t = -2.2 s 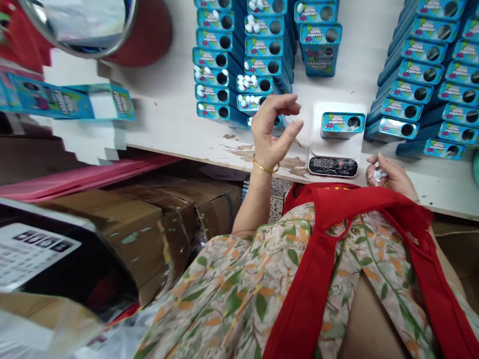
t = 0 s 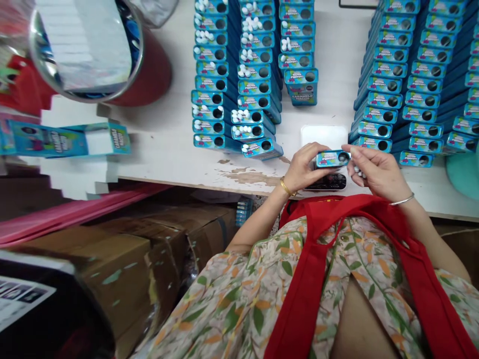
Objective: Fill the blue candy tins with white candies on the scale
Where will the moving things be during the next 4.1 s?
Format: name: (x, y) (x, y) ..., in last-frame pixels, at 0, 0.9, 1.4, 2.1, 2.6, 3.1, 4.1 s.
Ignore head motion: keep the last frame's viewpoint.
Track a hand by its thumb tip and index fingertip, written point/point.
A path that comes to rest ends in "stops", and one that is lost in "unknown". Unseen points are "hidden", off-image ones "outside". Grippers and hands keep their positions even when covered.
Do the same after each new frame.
blue candy tin: (332, 159) (362, 4) (360, 13) stops
blue candy tin: (302, 86) (302, 86) (302, 86) (333, 140) (327, 139) stops
small handful of white candies: (358, 172) (384, 197) (380, 200) (376, 203) (369, 175) (360, 137) (362, 139)
left hand: (338, 171)/(332, 154) (364, 10)/outside (328, 67)/(329, 55) (332, 140)/(331, 137) (305, 162)/(301, 157) (288, 175)/(287, 170) (288, 174)/(288, 172)
right hand: (351, 148)/(341, 154) (383, 180)/(369, 184) (375, 178)/(364, 182) (377, 192)/(367, 190) (371, 196)/(369, 193) (343, 140)/(342, 139) (355, 133)/(359, 128)

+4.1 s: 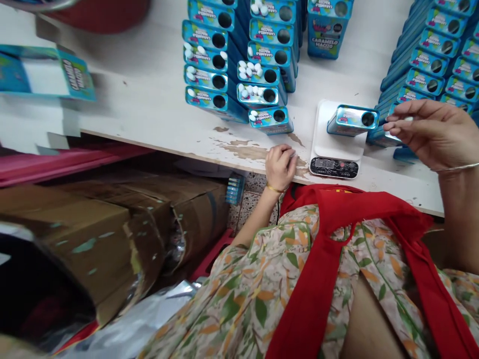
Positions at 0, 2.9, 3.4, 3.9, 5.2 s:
right hand: (391, 118)/(396, 113) (427, 206)/(433, 211) (422, 200)/(439, 206) (425, 202)/(440, 203) (413, 198)/(427, 201)

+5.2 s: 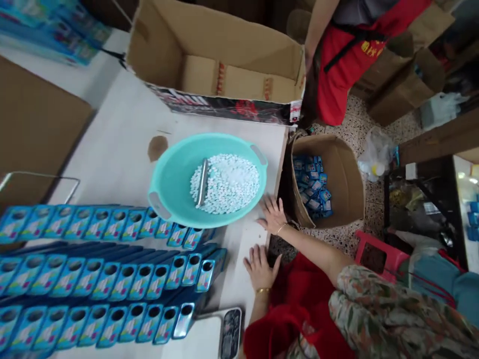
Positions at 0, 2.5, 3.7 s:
left hand: (279, 255)/(262, 246) (376, 162)/(378, 160) (354, 167)/(353, 168)
right hand: (258, 220)/(261, 202) (387, 164)/(386, 163) (363, 168)/(360, 168)

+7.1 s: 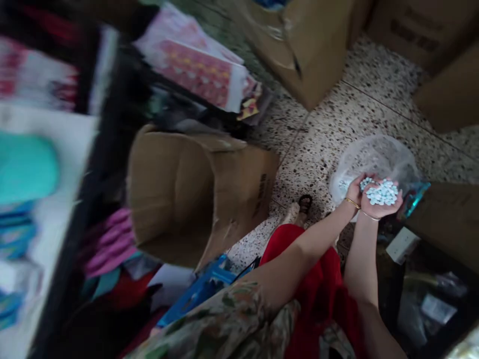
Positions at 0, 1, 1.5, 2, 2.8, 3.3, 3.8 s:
heap of white candies: (381, 191) outside outside outside hidden hidden hidden
right hand: (396, 189)/(390, 182) outside outside outside outside/(34, 256) outside/(32, 255) (26, 263)/(39, 253)

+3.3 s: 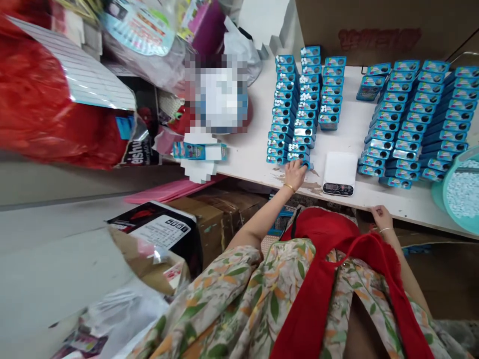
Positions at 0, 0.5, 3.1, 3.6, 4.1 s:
blue candy tin: (299, 159) (332, 165) (341, 168) stops
left hand: (305, 169)/(307, 169) (331, 169)/(333, 170) (300, 190)/(298, 183) (306, 188)/(304, 180) (306, 184)/(305, 177)

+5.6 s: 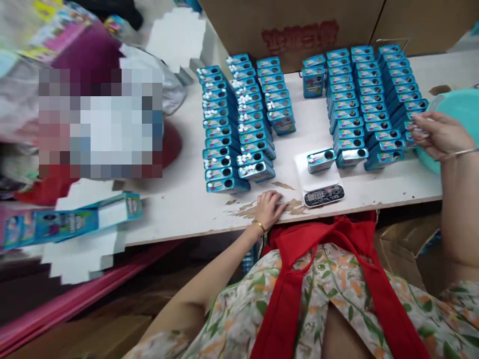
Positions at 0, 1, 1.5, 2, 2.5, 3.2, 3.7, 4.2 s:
small handful of white candies: hidden (335, 150) (336, 153) (358, 190) (339, 188) (355, 197) (329, 154) (321, 143)
left hand: (286, 202)/(282, 196) (286, 201)/(285, 197) (286, 201)/(285, 197) (289, 201)/(290, 198) (288, 200)/(289, 196) (340, 179)/(340, 180) (300, 155)/(299, 146) (303, 150)/(303, 152)

